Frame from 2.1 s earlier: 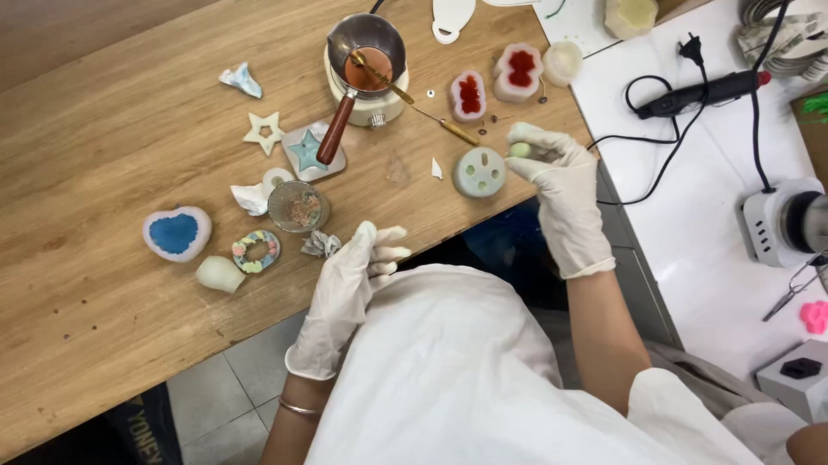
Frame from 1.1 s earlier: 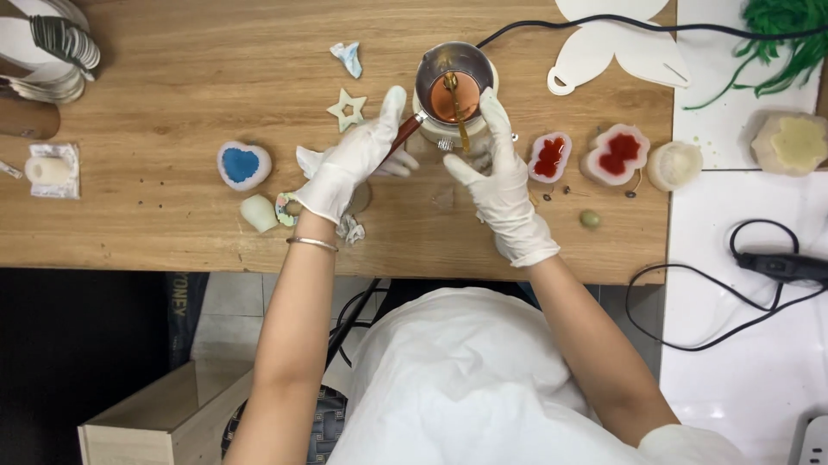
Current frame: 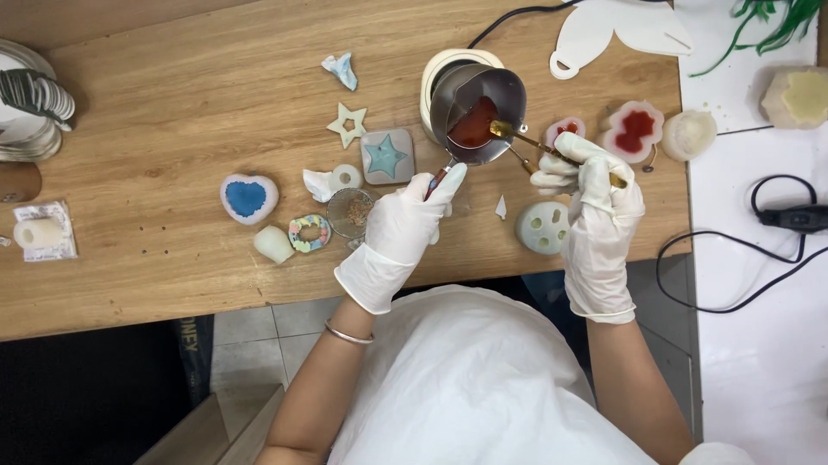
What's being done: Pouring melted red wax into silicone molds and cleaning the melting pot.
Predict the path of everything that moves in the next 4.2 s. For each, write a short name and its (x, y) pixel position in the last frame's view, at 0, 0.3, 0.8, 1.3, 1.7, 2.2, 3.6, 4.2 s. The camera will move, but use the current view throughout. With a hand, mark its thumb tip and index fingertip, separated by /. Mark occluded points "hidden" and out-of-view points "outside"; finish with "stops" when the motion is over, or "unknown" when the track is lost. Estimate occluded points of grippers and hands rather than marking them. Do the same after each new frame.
steel melting pot with wooden handle: (476, 116) (495, 123) (540, 147) (551, 173) (536, 175) (544, 175) stops
long gold spoon: (550, 151) (556, 166) (590, 191) (628, 228) (628, 243) (619, 238) (627, 246) (612, 232)
left hand: (433, 208)/(463, 168) (442, 209)/(477, 170) (481, 217)/(520, 188) (496, 231)/(531, 207) (483, 227)/(510, 210) (489, 227)/(521, 208) (498, 229)/(497, 215) (493, 227)/(533, 206)
right hand: (597, 160)/(569, 143) (601, 173)/(574, 158) (645, 204)/(618, 188) (683, 247)/(657, 235) (673, 256)/(648, 245) (631, 256)/(630, 247) (670, 262)/(643, 246) (613, 262)/(620, 251)

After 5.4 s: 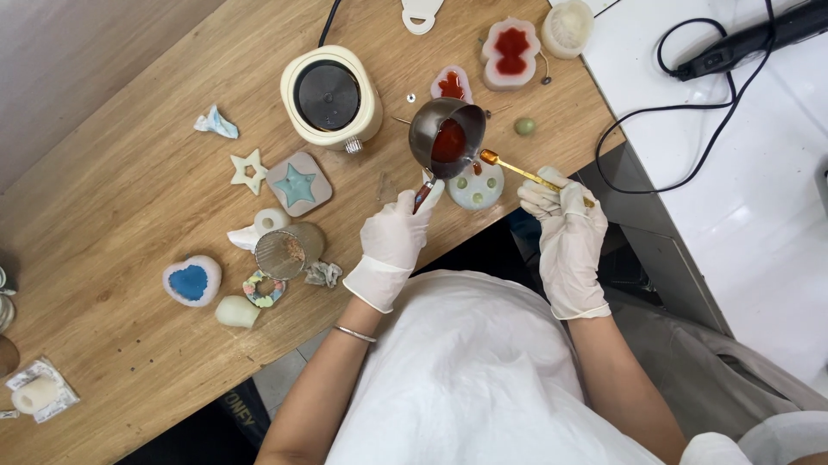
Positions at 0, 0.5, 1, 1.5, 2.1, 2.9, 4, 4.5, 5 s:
steel melting pot with wooden handle: (446, 138) (432, 138) (443, 136) (454, 133) (430, 131) (449, 130) (430, 131) (429, 130) (451, 127)
long gold spoon: (533, 178) (511, 184) (502, 167) (501, 172) (528, 186) (509, 172) (534, 183) (502, 184) (504, 165)
left hand: (418, 214)/(433, 191) (414, 210)/(404, 202) (411, 219)/(435, 182) (419, 215)/(445, 183) (407, 215)/(418, 186) (418, 209)/(440, 178) (406, 213)/(421, 181) (404, 215)/(424, 179) (417, 211)/(442, 177)
right hand: (576, 180)/(549, 173) (528, 200)/(527, 185) (541, 176)/(520, 161) (539, 173)/(515, 162) (564, 184)/(540, 178) (541, 185)/(522, 166) (570, 184)/(547, 178) (510, 212)/(512, 197) (538, 172)/(518, 157)

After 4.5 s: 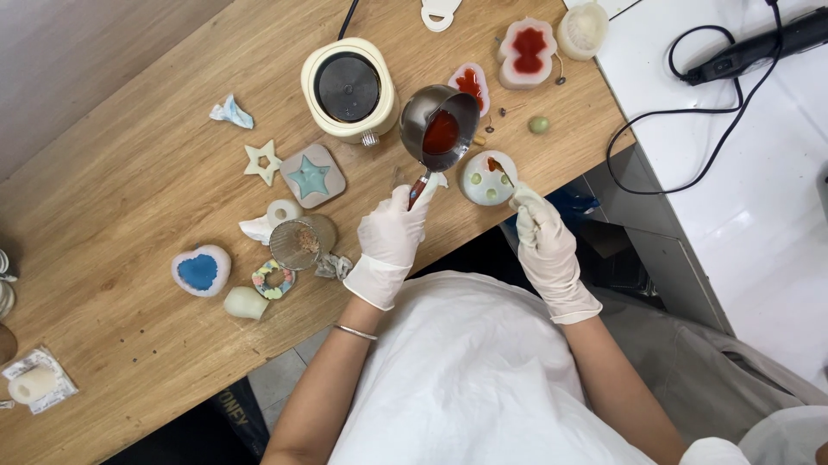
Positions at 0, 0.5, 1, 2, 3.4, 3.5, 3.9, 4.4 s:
steel melting pot with wooden handle: (439, 128) (461, 125) (462, 127) (441, 128) (443, 127) (441, 127) (444, 127) (470, 128)
long gold spoon: (511, 183) (514, 163) (518, 167) (521, 176) (541, 183) (539, 184) (514, 182) (522, 158)
left hand: (410, 212)/(432, 176) (425, 208)/(451, 175) (424, 211)/(451, 178) (410, 210)/(434, 175) (425, 202)/(411, 193) (427, 196)/(409, 196) (417, 204)/(414, 190) (431, 201)/(451, 175)
right hand: (518, 211)/(521, 197) (549, 171)/(529, 156) (558, 170)/(531, 161) (531, 209)/(533, 194) (580, 187)/(556, 179) (575, 187)/(554, 180) (522, 208)/(524, 192) (552, 168)/(535, 152)

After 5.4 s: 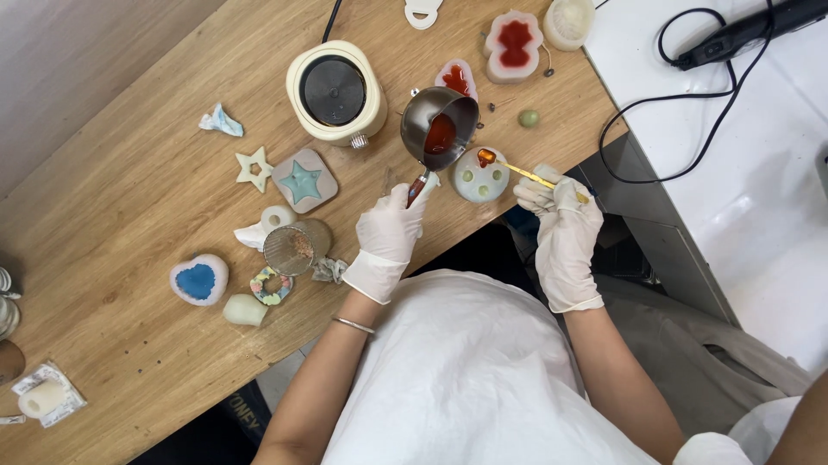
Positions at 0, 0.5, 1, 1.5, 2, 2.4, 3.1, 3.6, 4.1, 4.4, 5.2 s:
steel melting pot with wooden handle: (439, 129) (433, 131) (448, 124) (458, 126) (433, 126) (437, 125) (458, 117) (442, 125) (427, 129) (431, 124) (455, 122)
long gold spoon: (530, 176) (504, 178) (499, 161) (504, 166) (525, 178) (496, 180) (508, 158) (523, 170) (521, 181) (508, 176) (506, 158)
left hand: (421, 202)/(409, 194) (419, 202)/(404, 198) (417, 204)/(439, 176) (439, 192)/(421, 196) (417, 196)/(403, 195) (421, 197)/(406, 195) (440, 188)/(425, 188) (433, 196)/(415, 194) (415, 198)/(402, 196) (417, 198)/(402, 195) (437, 193)/(419, 195)
right hand: (567, 177)/(544, 170) (513, 205)/(514, 192) (525, 168)/(506, 154) (543, 168)/(518, 161) (558, 181)/(541, 172) (509, 217)/(500, 193) (537, 163)/(517, 150) (563, 173)/(536, 166) (544, 191)/(533, 179) (524, 206)/(526, 189) (542, 160)/(519, 152)

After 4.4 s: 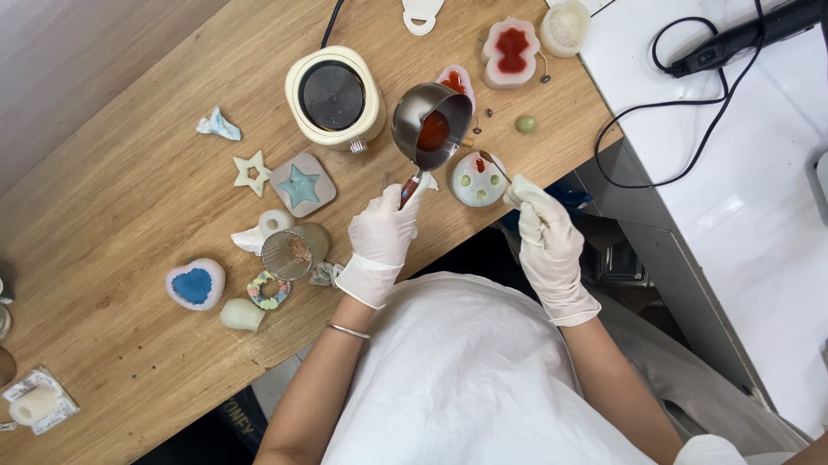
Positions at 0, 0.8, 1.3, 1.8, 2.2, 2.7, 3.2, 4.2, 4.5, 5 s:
steel melting pot with wooden handle: (431, 127) (454, 125) (430, 129) (429, 127) (447, 117) (453, 119) (436, 125) (451, 115) (459, 123) (440, 126)
long gold spoon: (507, 178) (505, 161) (527, 179) (497, 179) (509, 149) (504, 159) (528, 174) (507, 151) (503, 161) (520, 171)
left hand: (416, 201)/(402, 198) (436, 195)/(418, 197) (415, 198)/(400, 199) (412, 199)/(398, 196) (427, 190)/(411, 194) (434, 192)/(417, 198) (420, 193)/(403, 195) (432, 186)/(414, 193) (439, 193)/(419, 202) (423, 195)/(409, 198)
right hand: (522, 208)/(525, 191) (540, 163)/(518, 155) (565, 181)/(543, 175) (505, 213)/(502, 194) (543, 159)/(526, 142) (542, 162)/(518, 152) (568, 175)/(541, 168) (541, 162)/(522, 146) (538, 163)/(515, 151) (560, 174)/(536, 167)

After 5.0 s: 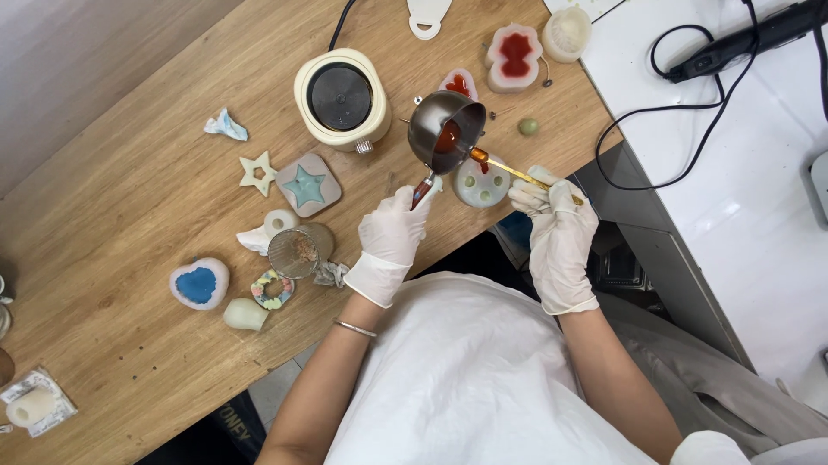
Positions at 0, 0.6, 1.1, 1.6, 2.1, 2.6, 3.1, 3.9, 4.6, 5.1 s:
steel melting pot with wooden handle: (445, 132) (429, 134) (443, 125) (447, 132) (420, 133) (412, 139) (417, 130) (439, 136) (414, 135) (449, 134)
long gold spoon: (524, 177) (506, 180) (501, 157) (500, 165) (532, 182) (488, 185) (482, 160) (498, 167) (524, 187) (520, 171)
left hand: (427, 200)/(413, 202) (418, 202)/(401, 202) (426, 196)/(411, 201) (431, 197)/(411, 209) (413, 193)/(396, 207) (404, 201)/(387, 210) (402, 200)/(388, 211) (431, 198)/(408, 216) (411, 192)/(397, 213) (435, 196)/(418, 211)
right hand: (564, 180)/(540, 173) (513, 209)/(513, 195) (533, 166)/(515, 150) (540, 164)/(513, 160) (568, 183)/(547, 177) (501, 212)/(499, 201) (516, 168)/(500, 149) (538, 170)/(514, 163) (548, 194)/(537, 184) (549, 183)/(534, 167)

